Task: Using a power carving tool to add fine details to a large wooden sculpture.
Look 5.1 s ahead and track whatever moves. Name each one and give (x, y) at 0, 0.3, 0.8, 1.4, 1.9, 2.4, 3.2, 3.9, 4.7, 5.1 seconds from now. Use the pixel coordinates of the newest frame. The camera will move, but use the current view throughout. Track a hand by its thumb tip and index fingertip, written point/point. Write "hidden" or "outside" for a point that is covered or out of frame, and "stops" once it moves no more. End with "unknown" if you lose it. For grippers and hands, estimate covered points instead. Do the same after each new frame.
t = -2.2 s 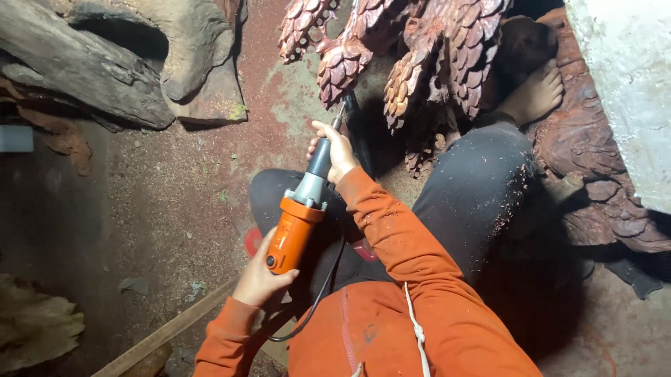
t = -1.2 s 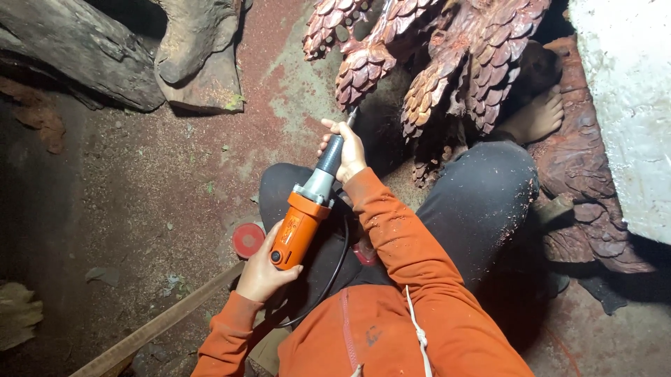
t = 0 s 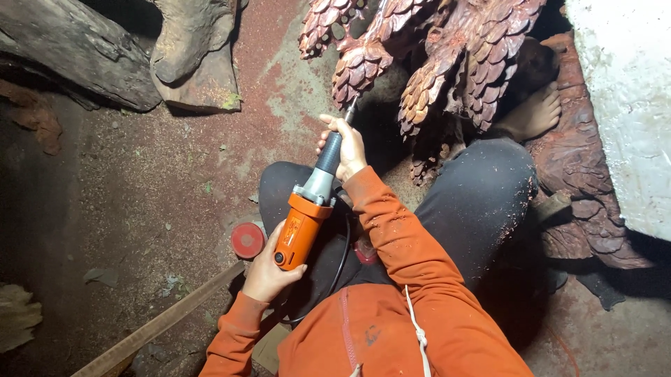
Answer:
orange electric die grinder: (310, 208) (309, 208) (312, 208) (315, 211) (314, 214) (320, 215) (332, 213) (329, 215) (317, 210) (317, 212)
left hand: (310, 266)/(287, 217) (310, 266)/(286, 218) (315, 267)/(289, 221) (320, 268)/(293, 221) (312, 276)/(294, 230) (320, 278)/(297, 232) (340, 279)/(308, 234) (339, 280)/(307, 237) (329, 284)/(287, 230) (328, 291)/(290, 234)

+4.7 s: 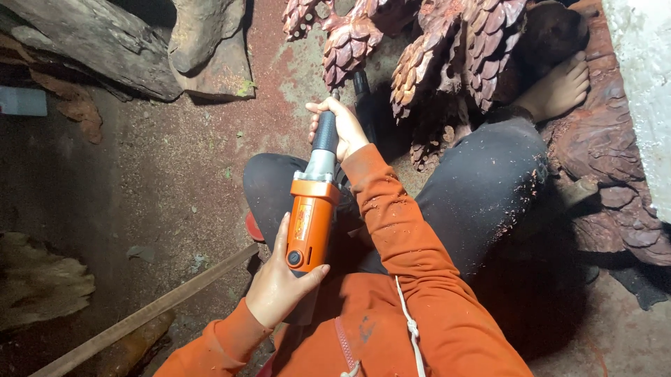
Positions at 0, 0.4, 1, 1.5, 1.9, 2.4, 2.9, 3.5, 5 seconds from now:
orange electric die grinder: (315, 194) (315, 197) (379, 189) (436, 193) (414, 180) (409, 176) (406, 171) (411, 181) (413, 175)
left hand: (324, 270)/(283, 215) (323, 276)/(286, 219) (387, 253)/(361, 189) (467, 248)/(477, 240) (445, 228)/(458, 221) (439, 223)/(455, 217) (434, 218)/(452, 216) (439, 230)/(452, 224) (450, 223)/(461, 218)
right hand: (322, 104)/(310, 103) (324, 107)/(312, 105) (409, 64)/(402, 53) (386, 101)/(389, 104) (363, 99)/(367, 101) (357, 101)/(361, 103) (359, 99)/(362, 101) (365, 101)/(367, 104) (361, 99)/(368, 102)

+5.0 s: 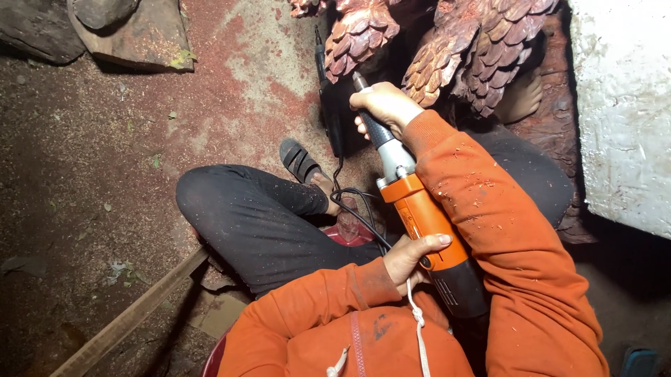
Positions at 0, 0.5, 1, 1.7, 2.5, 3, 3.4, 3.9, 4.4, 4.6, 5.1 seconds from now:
orange electric die grinder: (406, 190) (406, 197) (421, 178) (336, 198) (343, 186) (348, 184) (348, 187) (345, 187) (334, 193) (325, 198) (293, 202)
left hand: (449, 239)/(449, 230) (446, 249)/(445, 237) (418, 238)/(417, 211) (340, 256)/(332, 223) (362, 245)/(352, 223) (372, 242)/(358, 222) (376, 246)/(360, 223) (371, 244)/(356, 222) (351, 255)/(338, 228) (338, 260)/(326, 230) (303, 267)/(280, 229)
right hand: (350, 105)/(355, 108) (350, 109)/(356, 113) (437, 45)/(434, 34) (334, 97)/(337, 89) (328, 90)/(324, 88) (324, 89)/(319, 92) (321, 92)/(317, 90) (320, 91)/(316, 93) (318, 96)/(315, 92) (314, 98)/(312, 94) (299, 99)/(299, 102)

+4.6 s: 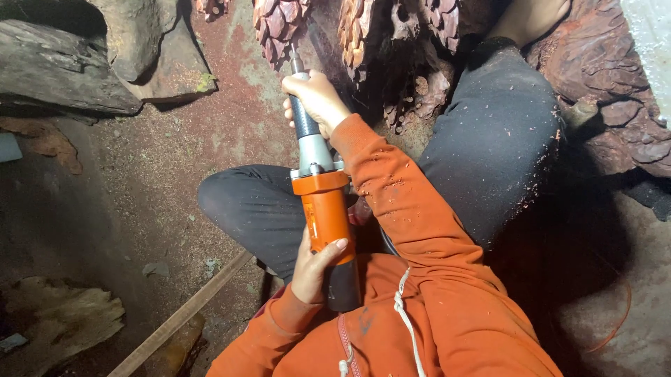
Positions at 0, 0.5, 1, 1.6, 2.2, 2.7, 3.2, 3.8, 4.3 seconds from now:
orange electric die grinder: (321, 185) (293, 195) (288, 195) (302, 188) (302, 193) (286, 197) (293, 197) (301, 196) (302, 198)
left hand: (340, 246)/(332, 215) (311, 255)/(292, 219) (308, 256)/(288, 219) (319, 244)/(302, 213) (317, 250)/(302, 216) (300, 250)/(273, 207) (309, 250)/(281, 208) (317, 249)/(288, 206) (316, 252)/(287, 209)
right hand: (286, 87)/(290, 82) (273, 93)/(281, 94) (270, 90)/(278, 91) (282, 86)/(290, 82) (285, 95)/(290, 92) (280, 94)/(282, 92) (285, 96)/(282, 85) (289, 96)/(286, 87) (290, 96)/(286, 87)

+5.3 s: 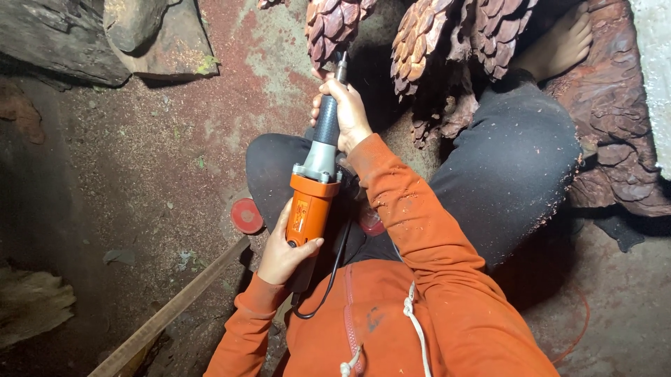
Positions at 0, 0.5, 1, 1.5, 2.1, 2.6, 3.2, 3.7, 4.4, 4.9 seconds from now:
orange electric die grinder: (315, 187) (316, 190) (318, 188) (315, 192) (316, 189) (312, 174) (312, 164) (311, 170) (313, 188) (320, 186)
left hand: (328, 241)/(298, 195) (329, 242)/(298, 195) (334, 240)/(299, 194) (329, 245)/(296, 200) (337, 242)/(298, 200) (334, 242)/(292, 199) (340, 237)/(288, 192) (330, 245)/(284, 197) (327, 251)/(288, 204) (335, 249)/(296, 203)
right hand: (319, 86)/(321, 81) (321, 89)/(321, 82) (323, 87)/(325, 77) (319, 91)/(322, 79) (311, 86)/(320, 82) (315, 72)/(309, 62) (320, 63)/(315, 67) (323, 66)/(321, 71) (323, 85)/(311, 62) (329, 86)/(313, 68)

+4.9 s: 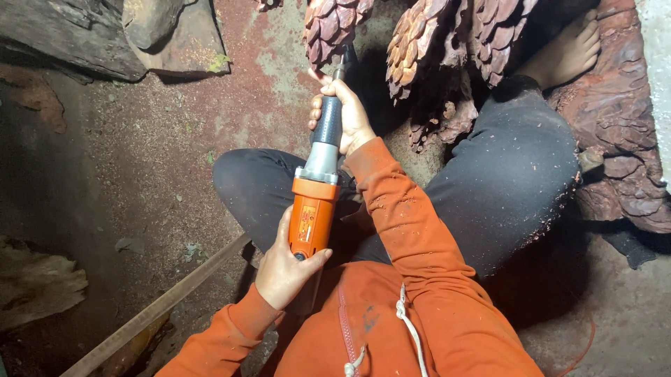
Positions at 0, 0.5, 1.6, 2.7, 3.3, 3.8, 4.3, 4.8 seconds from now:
orange electric die grinder: (315, 191) (324, 190) (335, 190) (330, 185) (324, 191) (323, 193) (322, 195) (329, 186)
left hand: (326, 255)/(290, 206) (346, 244)/(301, 203) (355, 253)/(315, 209) (357, 237)/(312, 196) (347, 245)/(305, 202) (347, 249)/(305, 202) (342, 247)/(303, 205) (350, 239)/(308, 197)
right hand: (328, 89)/(314, 71) (325, 89)/(318, 75) (327, 91)/(320, 69) (323, 82)/(324, 85) (316, 89)/(324, 85) (317, 92)/(323, 89) (316, 93)/(321, 88) (322, 85)/(328, 81)

